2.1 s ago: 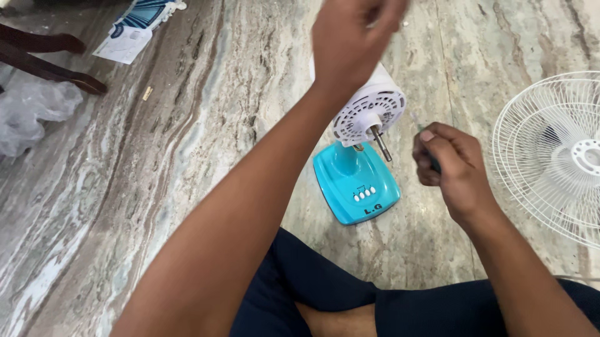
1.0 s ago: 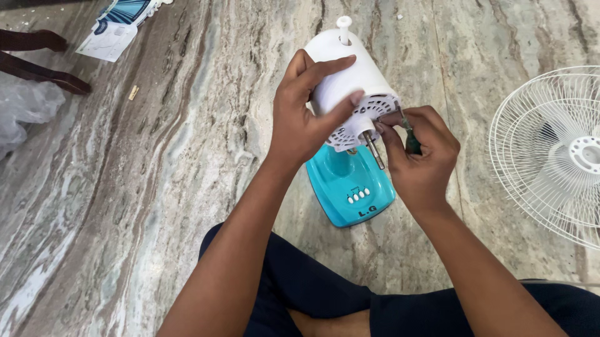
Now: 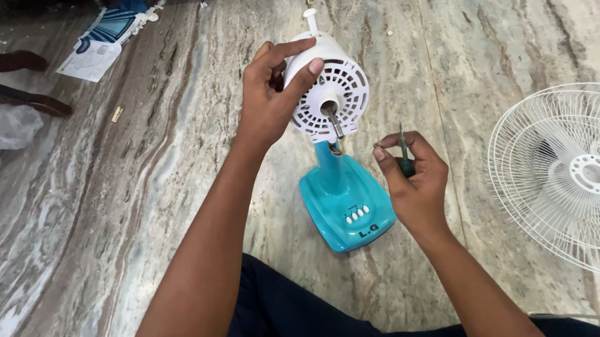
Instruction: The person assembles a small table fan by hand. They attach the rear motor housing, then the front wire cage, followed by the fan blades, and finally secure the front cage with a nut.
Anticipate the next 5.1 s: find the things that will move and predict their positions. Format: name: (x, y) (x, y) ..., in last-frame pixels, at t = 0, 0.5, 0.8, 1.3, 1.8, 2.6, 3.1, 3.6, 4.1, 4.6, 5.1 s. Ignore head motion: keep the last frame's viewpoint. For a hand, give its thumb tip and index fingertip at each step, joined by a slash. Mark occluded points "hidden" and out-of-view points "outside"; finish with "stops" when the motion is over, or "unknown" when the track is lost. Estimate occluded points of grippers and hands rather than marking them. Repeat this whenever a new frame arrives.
teal table fan body with white motor housing: (330, 150) (329, 144) (324, 141) (326, 143) (349, 170) (378, 179) (367, 168) stops
green-handled screwdriver: (405, 155) (397, 160) (408, 155) (428, 144) (447, 133) (447, 104) (409, 84) (337, 146) (333, 146) (328, 149) (329, 148)
small metal screw: (376, 146) (370, 154) (401, 156) hidden hidden hidden hidden (317, 155) (316, 155) hidden hidden
left hand: (318, 68)/(313, 46) (308, 54)/(305, 38) (303, 53)/(295, 38) (264, 52)/(261, 42) (235, 131)/(248, 121) (283, 161)/(281, 157) (312, 185)/(295, 130) (312, 185)/(299, 134) (316, 187)/(302, 135) stops
right hand: (376, 151)/(381, 148) (374, 158)/(375, 153) (402, 162)/(407, 157) (407, 170)/(412, 164) (453, 153)/(453, 146) (473, 120)/(464, 112) (413, 108)/(407, 99) (321, 155)/(321, 152) (318, 155)/(327, 155) (322, 157)/(331, 153) (321, 161)/(327, 150)

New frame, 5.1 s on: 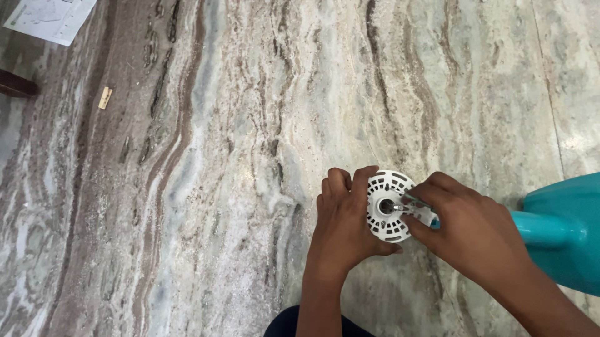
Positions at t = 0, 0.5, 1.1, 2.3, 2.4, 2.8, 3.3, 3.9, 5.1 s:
green-handled screwdriver: (415, 199) (424, 207) (449, 204) (436, 209) (437, 206) (470, 214) (426, 206) (416, 212) (418, 211)
right hand: (405, 221)/(409, 199) (403, 218)/(411, 198) (425, 213)/(420, 205) (411, 216)/(409, 202) (414, 217)/(416, 202) (452, 214)/(455, 197) (465, 227)/(442, 208) (457, 232)/(429, 211) (465, 223)/(439, 211)

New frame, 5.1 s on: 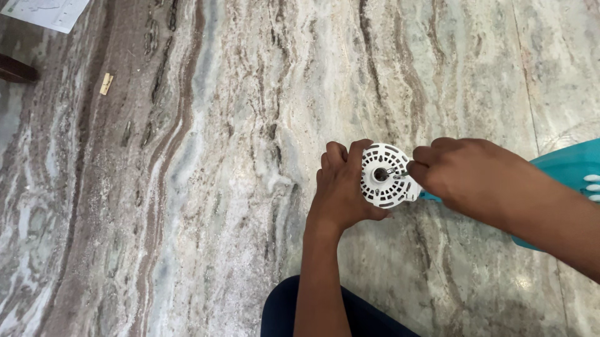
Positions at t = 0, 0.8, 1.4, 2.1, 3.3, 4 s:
green-handled screwdriver: (406, 174) (422, 158) (410, 179) (410, 175) (413, 175) (408, 175)
right hand: (447, 181)/(424, 173) (446, 166)/(428, 156) (450, 191)/(422, 178) (456, 187)/(418, 173) (452, 189)/(425, 177) (438, 185)/(416, 176)

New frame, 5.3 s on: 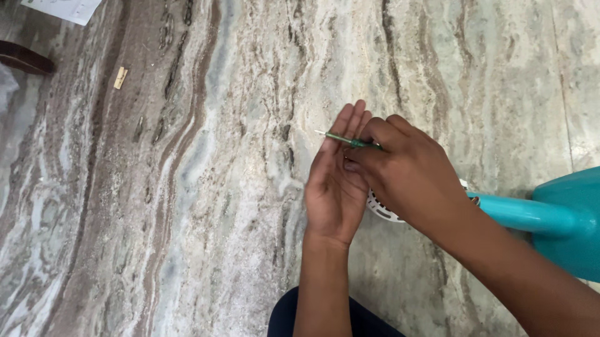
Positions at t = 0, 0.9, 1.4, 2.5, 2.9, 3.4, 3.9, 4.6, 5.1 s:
teal table fan body with white motor housing: (478, 206) (467, 201) (458, 196) (459, 200) (464, 191) (465, 189) (460, 193) (455, 197) (455, 198)
green-handled screwdriver: (352, 141) (350, 168) (377, 171) (379, 171) (359, 171) (353, 152) (435, 137) (421, 143) (422, 141)
left hand: (318, 136)/(351, 108) (405, 190)/(376, 137) (408, 229)/(384, 150) (408, 232)/(384, 154) (408, 213)/(369, 142) (318, 134)/(340, 101) (400, 223)/(374, 135) (404, 223)/(380, 144) (403, 221)/(382, 145)
right hand: (360, 171)/(351, 157) (428, 136)/(419, 120) (418, 160)/(414, 152) (411, 180)/(402, 172) (409, 162)/(405, 154) (370, 169)/(366, 149) (440, 138)/(435, 124) (427, 145)/(415, 129) (428, 142)/(415, 126)

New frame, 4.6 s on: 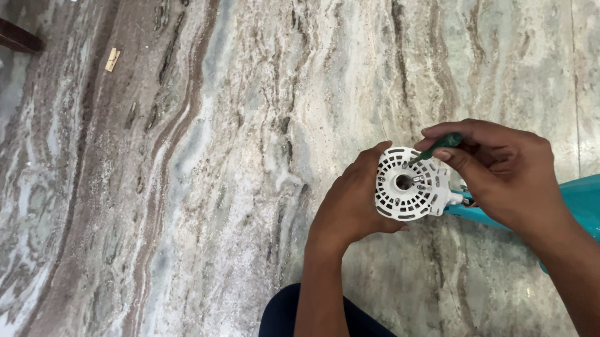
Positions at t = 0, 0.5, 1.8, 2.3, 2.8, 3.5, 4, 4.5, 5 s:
green-handled screwdriver: (435, 149) (436, 146) (439, 151) (424, 143) (429, 142) (424, 145) (432, 147) (442, 144) (411, 159)
right hand: (442, 152)/(429, 134) (443, 148)/(430, 129) (425, 166)/(437, 150) (439, 140)/(443, 128) (452, 134)/(440, 121) (432, 141)/(437, 124) (427, 126)/(468, 145) (443, 133)/(447, 120) (415, 161)/(420, 147)

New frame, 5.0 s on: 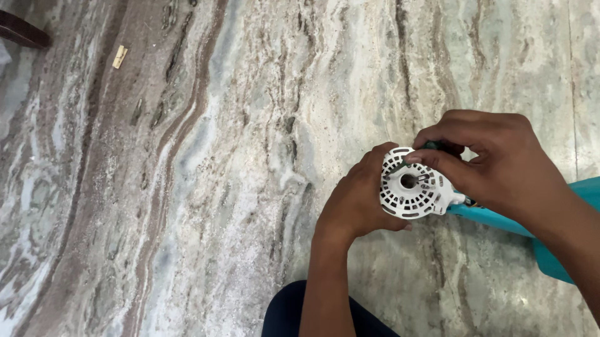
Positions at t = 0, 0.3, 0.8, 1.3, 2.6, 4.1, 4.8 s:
green-handled screwdriver: (414, 156) (416, 156) (409, 163) (404, 158) (477, 153) (443, 143) (441, 142)
right hand: (418, 159)/(422, 145) (414, 164)/(418, 152) (410, 177)/(407, 155) (408, 172)/(412, 157) (490, 159)/(485, 141) (452, 147)/(448, 132) (429, 128)/(473, 154)

